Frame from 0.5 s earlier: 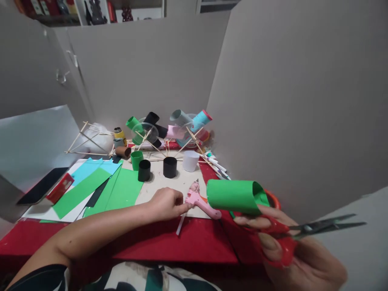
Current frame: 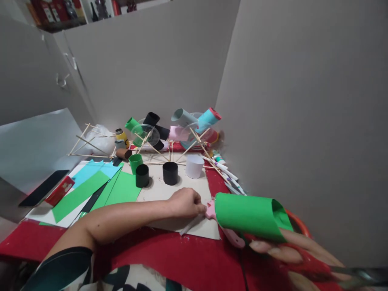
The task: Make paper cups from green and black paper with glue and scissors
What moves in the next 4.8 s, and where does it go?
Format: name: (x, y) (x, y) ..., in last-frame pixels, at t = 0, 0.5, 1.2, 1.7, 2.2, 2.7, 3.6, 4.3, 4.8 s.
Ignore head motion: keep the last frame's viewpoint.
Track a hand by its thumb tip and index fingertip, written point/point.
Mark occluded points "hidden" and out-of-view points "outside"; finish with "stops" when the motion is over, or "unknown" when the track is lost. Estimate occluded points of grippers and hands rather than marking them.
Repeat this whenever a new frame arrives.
tall green paper cup: hidden hidden (156, 192) (150, 191) (147, 194) (149, 183) (146, 182) (128, 172) (132, 181)
small red-handled scissors: hidden hidden (175, 196) (159, 199) (144, 208) (166, 192) (169, 193) (163, 203) (154, 197)
small black paper cup: (142, 176) (143, 174) (131, 160) (121, 167) stops
pink glue gun: (222, 224) (175, 194) stops
left hand: (202, 208)/(197, 211) (144, 184)/(147, 180) (119, 154)/(121, 159) (120, 167)/(122, 160) (149, 215)/(155, 173) (150, 197)/(150, 166) (149, 195)/(147, 166) (131, 189)/(124, 156) (134, 197)/(131, 162)

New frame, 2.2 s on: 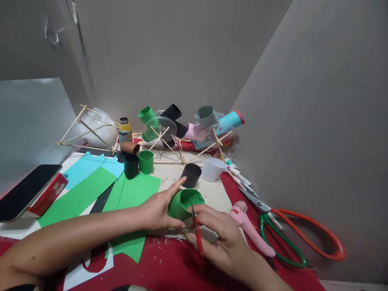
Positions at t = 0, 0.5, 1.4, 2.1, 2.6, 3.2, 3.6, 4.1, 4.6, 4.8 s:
tall green paper cup: (185, 205) (174, 188) (171, 187) (170, 179) (174, 192) (192, 218) (191, 224) (179, 217) (177, 199) (176, 204)
small red-handled scissors: (197, 229) (226, 208) (220, 207) (186, 210) (191, 208) stops
left hand: (184, 229)/(184, 177) (180, 205)/(172, 167) (176, 203)/(170, 167) (176, 203)/(163, 156) (177, 212)/(174, 166) (170, 210)/(194, 200) (171, 181)/(180, 177) (173, 185)/(183, 188) (172, 213)/(174, 176) (177, 221)/(175, 177)
right hand: (188, 231)/(190, 236) (208, 211)/(206, 210) (209, 207)/(209, 208) (191, 217)/(193, 214) (194, 188)/(188, 203) (192, 213)/(186, 181) (200, 224)/(191, 189) (188, 225)/(184, 190) (206, 207)/(195, 210) (206, 206)/(195, 204)

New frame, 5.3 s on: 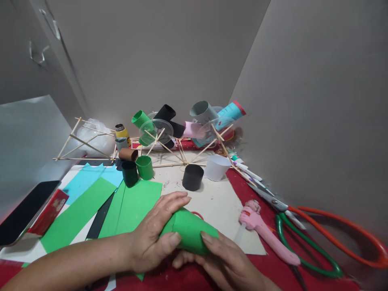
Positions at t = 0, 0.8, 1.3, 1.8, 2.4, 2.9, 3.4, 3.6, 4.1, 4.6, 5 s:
tall green paper cup: (189, 231) (188, 230) (188, 222) (185, 222) (160, 180) (163, 186) (169, 195) (173, 197) (176, 198) stops
small red-handled scissors: (198, 215) (198, 215) hidden hidden (186, 216) (188, 217) (195, 219) (205, 220) (266, 213) (250, 209) (253, 210)
left hand: (178, 241)/(187, 200) (167, 214)/(181, 186) (163, 203)/(172, 178) (188, 256)/(182, 187) (163, 190)/(167, 182) (166, 198)/(171, 184) (177, 210)/(175, 195) (177, 214)/(175, 186) (166, 207)/(171, 184) (176, 209)/(174, 207) (175, 208)/(169, 215)
right hand: (201, 232)/(182, 230) (194, 230)/(178, 229) (196, 228)/(181, 229) (182, 237)/(185, 247) (194, 220)/(191, 217) (196, 221)/(194, 222) (207, 225)/(200, 227) (215, 228)/(209, 227) (280, 230)/(253, 193) (271, 224)/(245, 202) (278, 226)/(250, 204)

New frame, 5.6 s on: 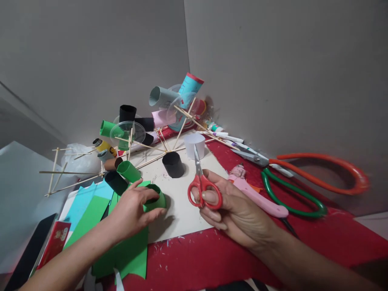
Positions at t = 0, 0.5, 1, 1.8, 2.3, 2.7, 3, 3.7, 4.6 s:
tall green paper cup: (154, 199) (151, 200) (146, 203) (136, 210) (125, 241) (116, 265) (122, 262) (122, 261) (123, 264)
small red-handled scissors: (202, 181) (181, 215) (200, 205) (152, 223) (140, 287) (169, 239) (167, 236) (167, 241) (166, 244)
left hand: (162, 210)/(155, 209) (186, 206)/(180, 213) (127, 185)/(131, 197) (128, 200)/(135, 202) (126, 208)/(138, 208) (122, 216)/(135, 222) (128, 218)/(144, 225) (131, 218)/(144, 227) (133, 221)/(145, 230)
right hand: (201, 195)/(199, 183) (183, 236)/(178, 217) (184, 229)/(195, 229) (152, 223)/(151, 227) (144, 289)/(133, 282) (166, 238)/(173, 255) (162, 251)/(181, 249) (172, 254)/(178, 256) (177, 259)/(183, 259)

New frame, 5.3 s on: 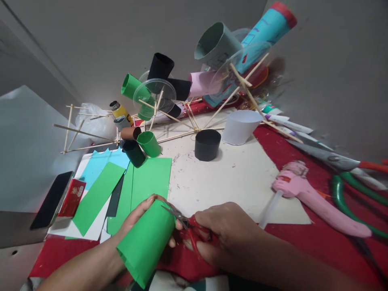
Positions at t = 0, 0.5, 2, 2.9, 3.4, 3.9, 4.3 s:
tall green paper cup: (147, 242) (146, 243) (152, 243) stops
left hand: (153, 197)/(166, 208) (153, 197)/(167, 211) (156, 200)/(167, 212) (158, 196)/(168, 209) (163, 199)/(171, 212) stops
right hand: (203, 242)/(211, 243) (199, 238)/(214, 243) (208, 240)/(220, 244) (205, 235)/(219, 241) (210, 240)/(220, 245) (210, 237)/(220, 245) (210, 232)/(220, 243)

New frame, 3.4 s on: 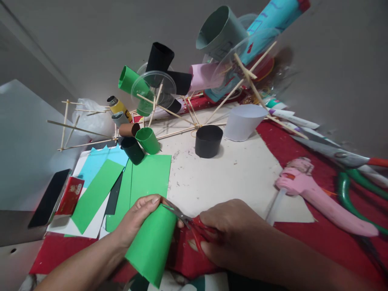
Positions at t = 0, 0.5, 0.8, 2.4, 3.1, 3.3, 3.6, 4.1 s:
tall green paper cup: (152, 243) (151, 243) (150, 244) (138, 222) stops
small red-handled scissors: (192, 224) (193, 225) (194, 225) (223, 190) (226, 203) (228, 204) (228, 216) (227, 222)
left hand: (162, 198)/(170, 211) (162, 198)/(171, 215) (162, 198)/(170, 213) (195, 165)/(190, 174) (199, 179)/(193, 185) (183, 162)/(180, 167) (95, 141)/(90, 167) (104, 246)/(102, 198)
right hand: (210, 239)/(220, 244) (210, 235)/(220, 243) (210, 230)/(220, 242) (233, 183)/(239, 230) (233, 204)/(247, 247) (238, 209)/(255, 248) (258, 225)/(265, 258) (245, 239)/(257, 270)

